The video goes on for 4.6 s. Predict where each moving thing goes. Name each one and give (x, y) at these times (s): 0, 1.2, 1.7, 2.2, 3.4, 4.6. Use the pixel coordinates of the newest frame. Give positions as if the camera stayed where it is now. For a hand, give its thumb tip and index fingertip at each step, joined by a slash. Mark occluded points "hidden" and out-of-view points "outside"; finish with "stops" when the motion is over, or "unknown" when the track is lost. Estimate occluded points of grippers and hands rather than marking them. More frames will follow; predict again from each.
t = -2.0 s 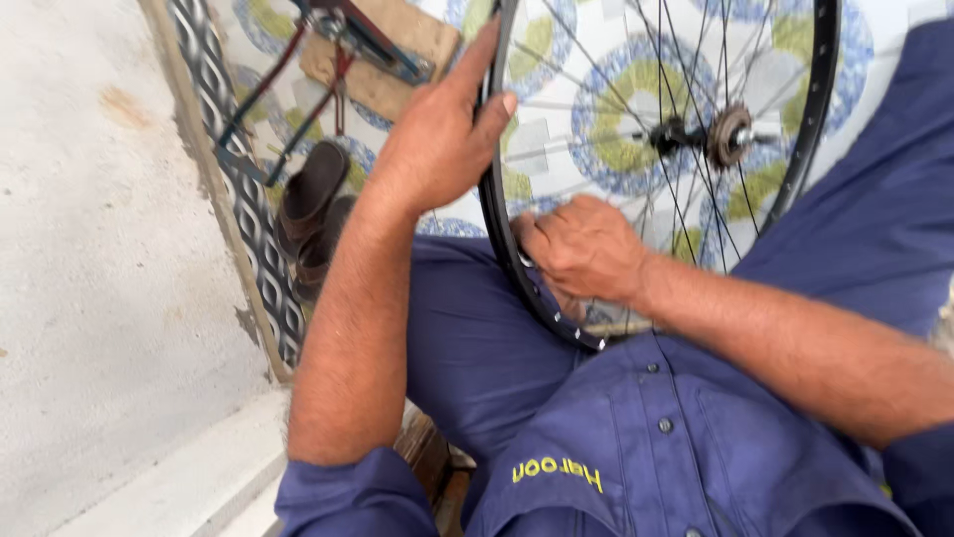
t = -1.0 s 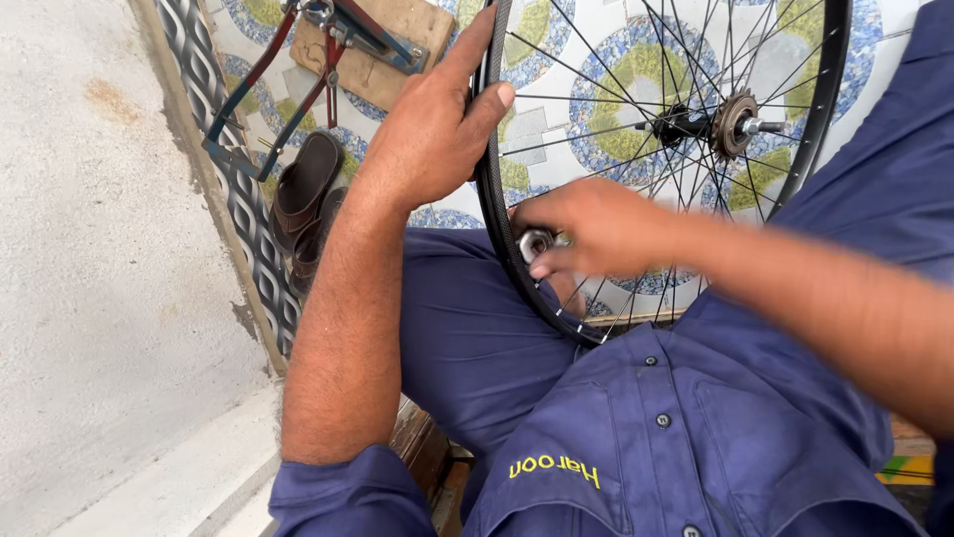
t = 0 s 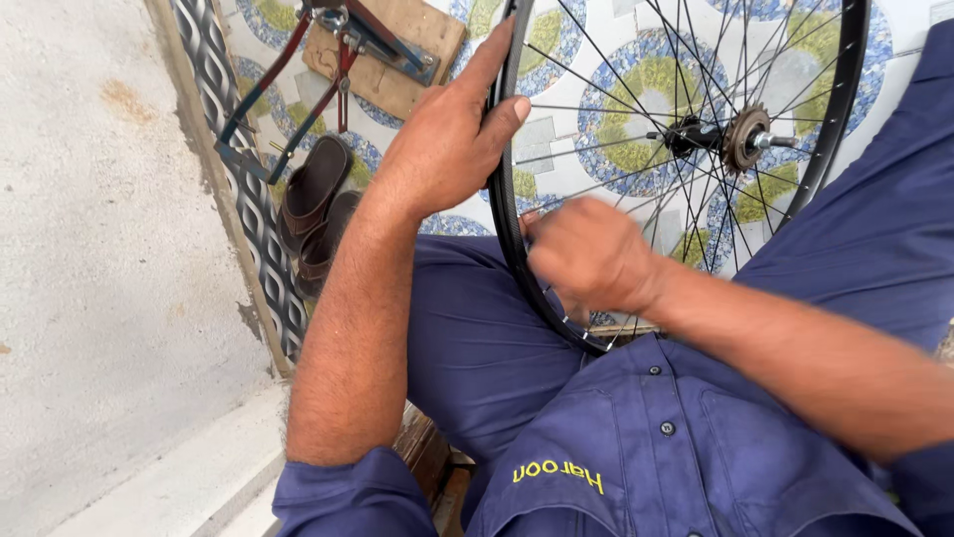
round silver spoke wrench: hidden (555, 255) (566, 296) (566, 236) (541, 249) hidden
left hand: (526, 100)/(506, 10) (539, 97)/outside (549, 71)/outside (522, 120)/(497, 34) (525, 113)/(501, 14) (516, 97)/(496, 14)
right hand: (536, 258)/(540, 251) (568, 280)/(543, 247) (557, 293)/(554, 282) (576, 263)/(573, 237) (542, 267)/(548, 224) (524, 256)/(529, 244)

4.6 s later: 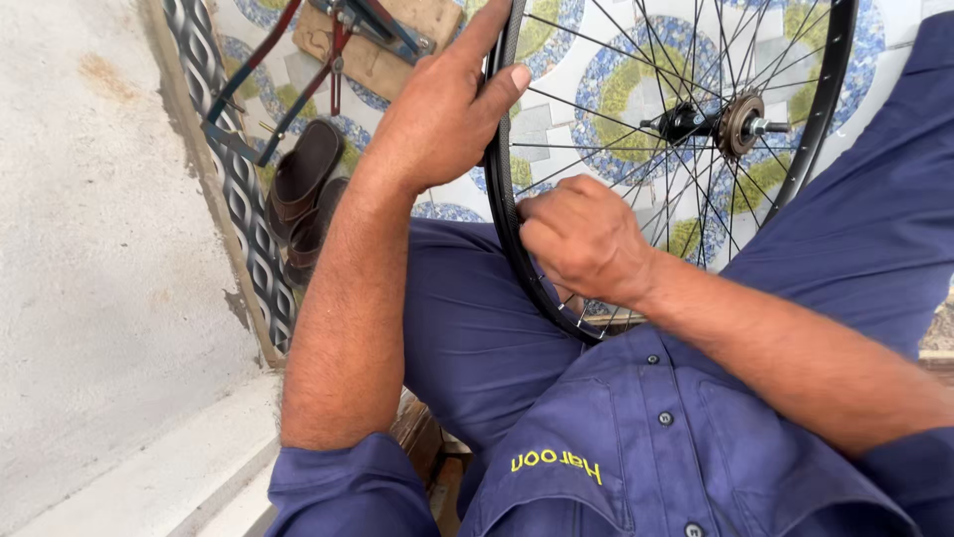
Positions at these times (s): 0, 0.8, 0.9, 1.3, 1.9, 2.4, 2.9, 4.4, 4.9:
black spoked bicycle wheel: (681, 124) (682, 125) (682, 125) (683, 120) (682, 124) (682, 129) (685, 138) (676, 124) (652, 140)
round silver spoke wrench: hidden (539, 235) (539, 235) (540, 233) (544, 240) (537, 243) (540, 252) (537, 215) (542, 221)
left hand: (523, 76)/outside (526, 78)/outside (519, 88)/(505, 4) (523, 85)/outside (526, 89)/outside (524, 92)/(501, 4) (535, 93)/(520, 11) (530, 69)/outside (516, 73)/outside
right hand: (526, 241)/(532, 229) (544, 251)/(539, 225) (531, 241)/(535, 236) (543, 267)/(525, 218) (559, 272)/(534, 229) (552, 274)/(545, 243) (547, 273)/(540, 240) (548, 217)/(539, 207) (523, 243)/(523, 200)

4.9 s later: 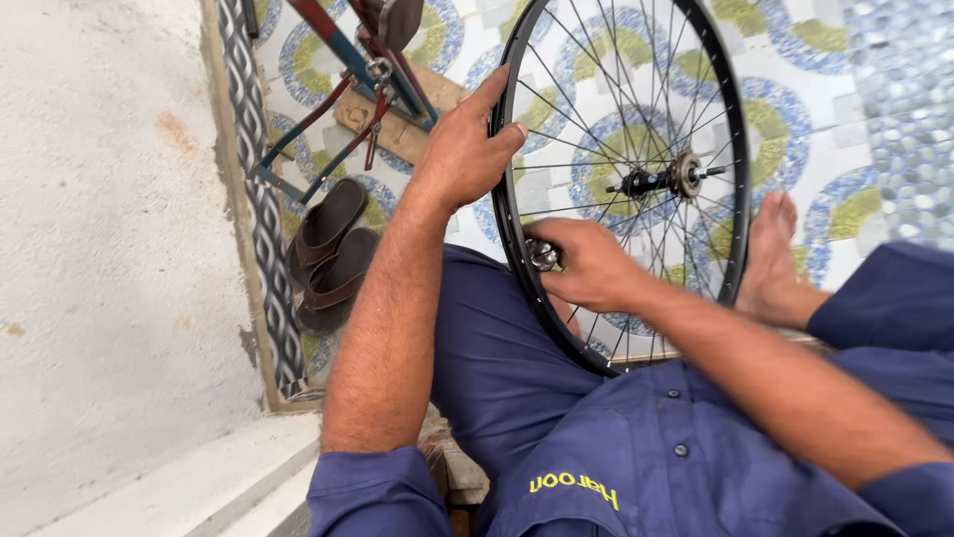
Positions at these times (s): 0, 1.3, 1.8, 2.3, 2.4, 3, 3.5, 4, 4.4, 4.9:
round silver spoke wrench: (543, 255) (515, 276) (517, 277) (514, 276) (516, 276) (521, 274) (510, 278) stops
left hand: (517, 132)/(497, 69) (493, 96)/(469, 65) (493, 95)/(470, 65) (494, 94)/(472, 64) (494, 96)/(477, 65) (495, 93)/(475, 60) (496, 86)/(478, 57) stops
right hand: (527, 275)/(525, 238) (530, 309)/(526, 279) (526, 305)/(510, 265) (524, 290)/(518, 264) (521, 286)/(514, 258) (520, 290)/(525, 255) (518, 278)/(515, 265) (527, 306)/(524, 272) (528, 265)/(507, 237) (512, 282)/(522, 276)

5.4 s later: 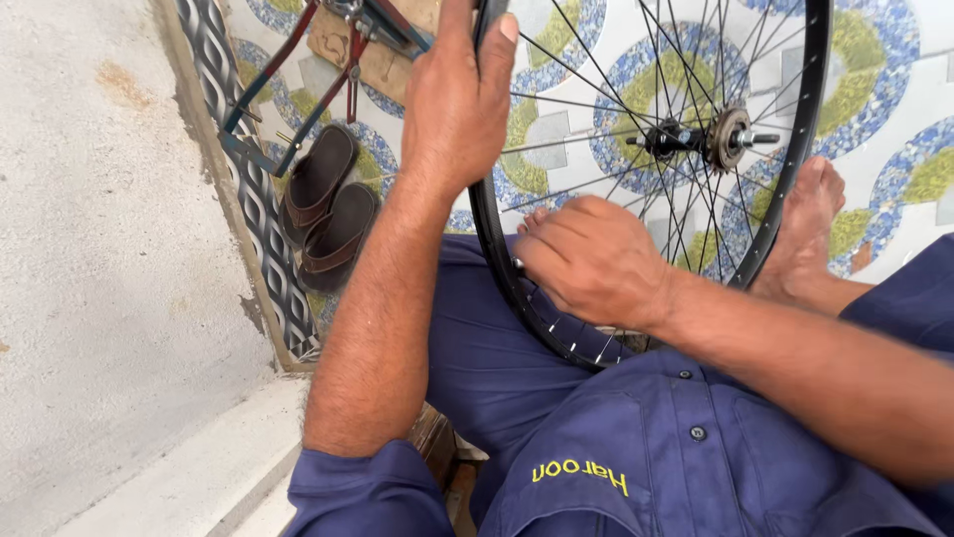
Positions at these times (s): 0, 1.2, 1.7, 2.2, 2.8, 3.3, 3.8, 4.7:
black spoked bicycle wheel: (665, 140) (661, 144) (662, 140) (663, 138) (667, 141) (657, 176) (657, 137) (677, 151)
round silver spoke wrench: (519, 263) (527, 256) (525, 261) (529, 249) (528, 245) (532, 280) (523, 222) (530, 253)
left hand: (504, 25)/outside (512, 32)/outside (503, 28)/outside (506, 31)/outside (510, 26)/outside outside (496, 39)/outside (502, 41)/(498, 23)
right hand: (523, 253)/(514, 237) (523, 278)/(489, 235) (545, 274)/(550, 245) (537, 284)/(532, 242) (523, 266)/(512, 231) (537, 297)/(529, 269) (533, 253)/(525, 222) (536, 276)/(530, 248)

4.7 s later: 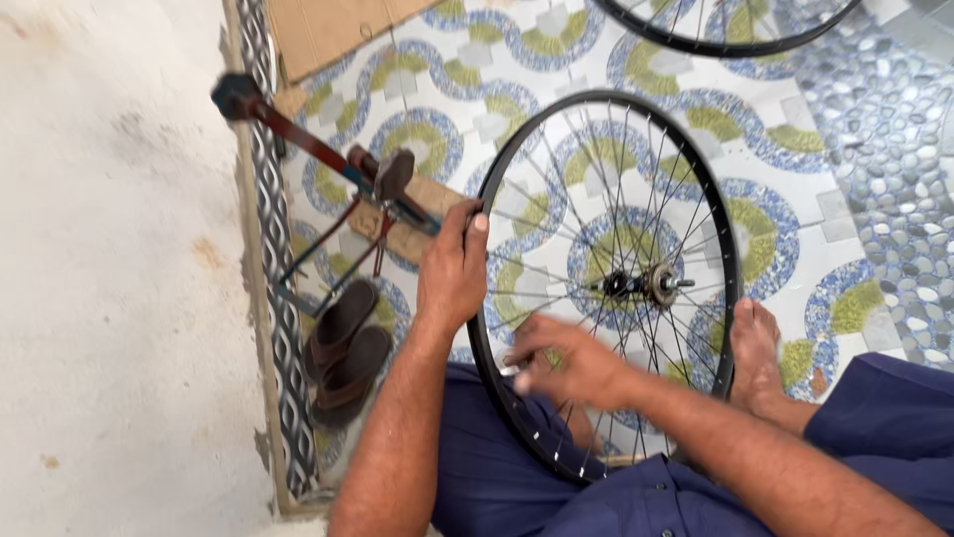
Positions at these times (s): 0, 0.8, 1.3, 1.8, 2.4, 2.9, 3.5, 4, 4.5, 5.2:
black spoked bicycle wheel: (616, 285) (595, 279) stops
right hand: (518, 388)/(511, 364) (515, 378)/(522, 355) (504, 363)/(498, 350) (521, 381)/(509, 354) (514, 380)/(501, 362) (516, 359)/(489, 329) (518, 394)/(513, 362) (522, 377)/(515, 350) (514, 385)/(500, 345) (514, 373)/(502, 353)

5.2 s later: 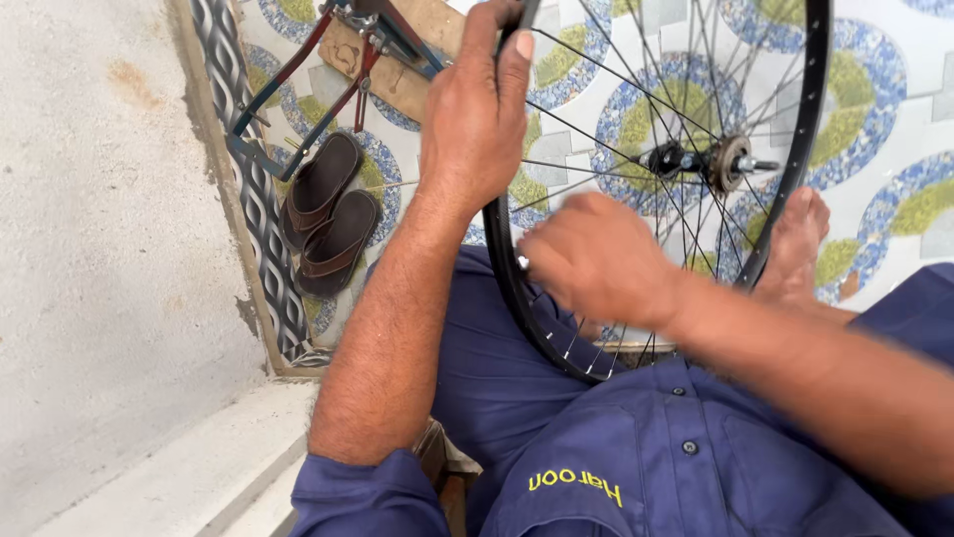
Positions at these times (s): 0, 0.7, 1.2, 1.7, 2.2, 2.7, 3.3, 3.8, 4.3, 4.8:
left hand: (519, 42)/(513, 11) (522, 38)/(516, 2) (528, 42)/(524, 5) (526, 41)/(520, 10) (526, 43)/(518, 14) outside (512, 52)/(503, 18) (509, 52)/(508, 39) (520, 49)/(510, 43) (513, 52)/(506, 41)

